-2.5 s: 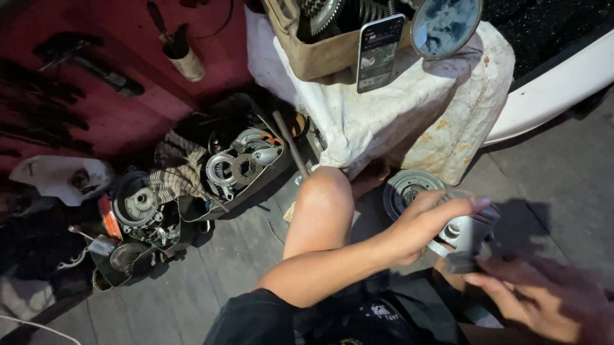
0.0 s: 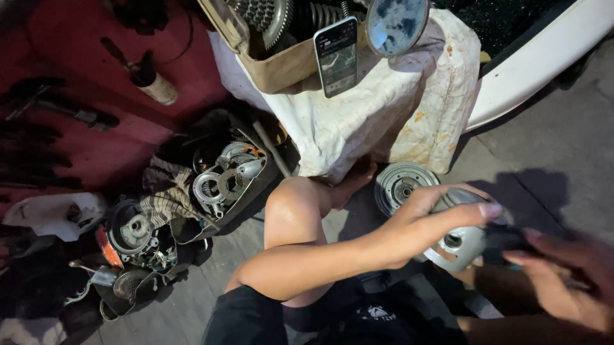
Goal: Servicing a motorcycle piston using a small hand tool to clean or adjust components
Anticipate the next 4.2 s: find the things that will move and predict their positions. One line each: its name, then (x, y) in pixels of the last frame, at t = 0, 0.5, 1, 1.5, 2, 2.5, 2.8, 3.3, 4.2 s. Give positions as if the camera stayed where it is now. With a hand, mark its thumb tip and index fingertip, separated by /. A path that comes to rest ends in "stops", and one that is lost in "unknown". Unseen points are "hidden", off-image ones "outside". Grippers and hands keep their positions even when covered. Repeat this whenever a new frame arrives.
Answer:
silver metal piston: (462, 232) (461, 228) (457, 226) (459, 230) (459, 230) (454, 225) (454, 229) (460, 236) (457, 216)
small black-handled brush: (532, 257) (495, 271) (478, 268) (507, 254) (519, 254) (492, 253) (536, 246) (527, 257) (526, 239)
left hand: (490, 205)/(495, 208) (486, 203)/(492, 204) (484, 203)/(488, 209) (486, 205)/(491, 210) (485, 204)/(490, 204) (481, 198)/(486, 203) (483, 205)/(487, 214) (484, 212)/(491, 211) (472, 197)/(486, 189)
right hand: (500, 264)/(500, 266) (483, 273)/(484, 255) (496, 290)/(476, 266) (490, 269)/(494, 250) (491, 263)/(477, 243) (488, 270)/(492, 252) (515, 247)/(531, 234) (513, 246)/(518, 249) (495, 242)/(511, 226)

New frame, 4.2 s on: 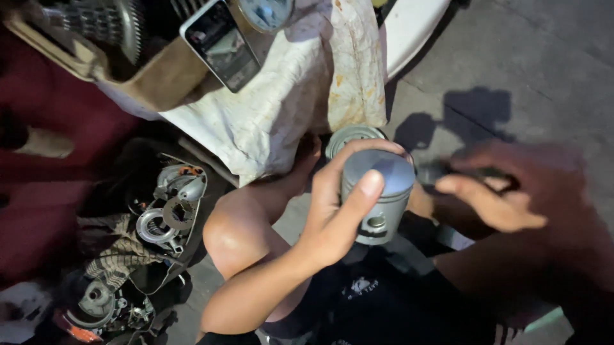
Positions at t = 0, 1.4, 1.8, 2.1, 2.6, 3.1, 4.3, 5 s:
silver metal piston: (377, 196) (340, 141) (323, 155) (335, 141) (410, 166) (389, 222) (397, 230) (371, 200)
small black-handled brush: (460, 175) (532, 89) (532, 128) (531, 158) (530, 211) (481, 225) (441, 255) (411, 226)
left hand: (380, 176)/(400, 153) (306, 115)/(303, 90) (299, 124)/(312, 126) (307, 112)/(304, 121) (405, 138)/(443, 108) (394, 202)/(409, 187) (385, 209)/(414, 209) (349, 176)/(385, 179)
right hand: (435, 189)/(445, 167) (523, 114)/(550, 127) (528, 158)/(537, 163) (543, 157)/(535, 166) (558, 197)/(513, 198) (472, 228)/(479, 218) (439, 256)/(438, 237) (394, 221)/(388, 212)

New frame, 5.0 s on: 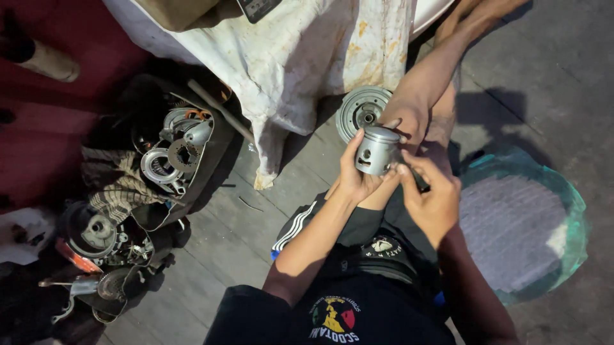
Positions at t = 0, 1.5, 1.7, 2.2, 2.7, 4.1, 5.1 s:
silver metal piston: (377, 150) (396, 151) (392, 149) (393, 151) (393, 151) (397, 151) (391, 160)
small black-handled brush: (414, 175) (411, 178) (406, 177) (406, 181) (414, 183) (405, 183) (428, 179)
left hand: (358, 123)/(395, 130) (385, 125)/(411, 137) (379, 120)/(404, 130) (381, 123)/(409, 128) (381, 128)/(407, 138) (391, 126)/(412, 137) (382, 137)/(405, 145)
right hand: (398, 171)/(393, 160) (402, 174)/(403, 163) (400, 174)/(399, 162) (398, 176)/(397, 164) (403, 174)/(402, 165) (400, 177)/(399, 167) (411, 175)/(411, 165)

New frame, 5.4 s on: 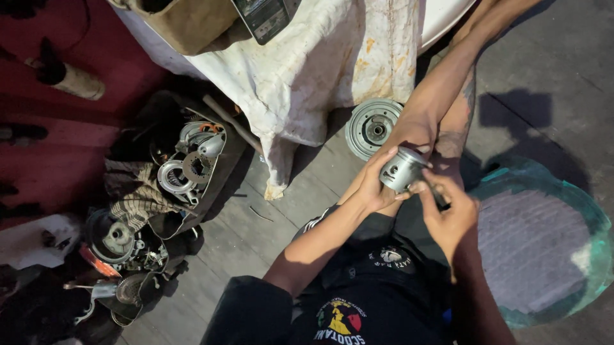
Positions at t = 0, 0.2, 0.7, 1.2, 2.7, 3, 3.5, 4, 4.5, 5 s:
small black-handled brush: (433, 190) (435, 192) (425, 200) (415, 198) (428, 195) (427, 197) (433, 194) (430, 195) (439, 190) (436, 193)
left hand: (392, 152)/(408, 161) (396, 148)/(405, 160) (391, 148)/(409, 162) (389, 150)/(411, 160) (401, 144)/(413, 158) (396, 148)/(411, 158) (393, 146)/(417, 156) (397, 150)/(423, 160) (398, 147)/(423, 164) (397, 146)/(418, 158)

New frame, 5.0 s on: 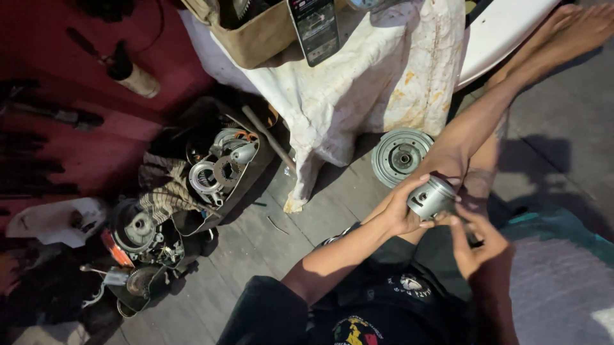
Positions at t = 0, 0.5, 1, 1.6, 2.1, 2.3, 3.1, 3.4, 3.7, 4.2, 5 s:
small black-handled brush: (465, 226) (461, 230) (452, 228) (467, 225) (457, 230) (504, 215) (453, 222) (448, 219) (444, 222) (472, 193) (459, 225)
left hand: (428, 176)/(449, 190) (430, 176)/(452, 195) (430, 172)/(445, 190) (427, 183)/(453, 192) (421, 180)/(451, 180) (430, 184)/(453, 193) (422, 172)/(433, 181) (412, 170)/(427, 181) (416, 171)/(431, 179) (427, 193)/(443, 190) (424, 176)/(449, 196)
right hand: (452, 222)/(453, 210) (453, 223)/(455, 212) (442, 223)/(444, 214) (449, 219)/(450, 210) (445, 220)/(446, 210) (498, 215)/(506, 203) (450, 223)/(454, 214) (441, 216)/(442, 214) (442, 220)/(443, 215) (472, 206)/(475, 197) (453, 219)/(455, 209)

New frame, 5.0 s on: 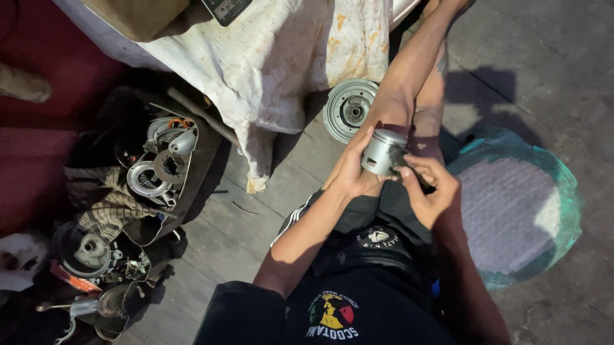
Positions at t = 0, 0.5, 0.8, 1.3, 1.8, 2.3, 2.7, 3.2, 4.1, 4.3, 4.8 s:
silver metal piston: (383, 152) (382, 150) (382, 151) (384, 157) (387, 158) (394, 164) (395, 164) (390, 160) (390, 153) (392, 151) (395, 154)
small black-handled brush: (413, 171) (401, 177) (419, 174) (414, 178) (421, 181) (421, 175) (411, 186) (426, 183) (419, 177) (415, 182) (424, 179)
left hand: (372, 127)/(400, 143) (374, 124)/(397, 140) (374, 126)/(397, 147) (380, 128)/(398, 153) (383, 130)/(401, 152) (401, 140)/(408, 144) (397, 139)/(404, 145) (390, 134)/(400, 150) (388, 135)/(396, 142) (390, 134)/(397, 138) (397, 137)/(400, 138)
right hand: (406, 166)/(406, 155) (394, 172)/(393, 166) (402, 171)/(400, 164) (404, 174)/(401, 167) (405, 176)/(403, 171) (407, 177)/(406, 171) (407, 179)/(407, 175) (412, 179)/(414, 176) (410, 175)/(410, 169) (410, 174)/(412, 170) (412, 171)/(411, 163)

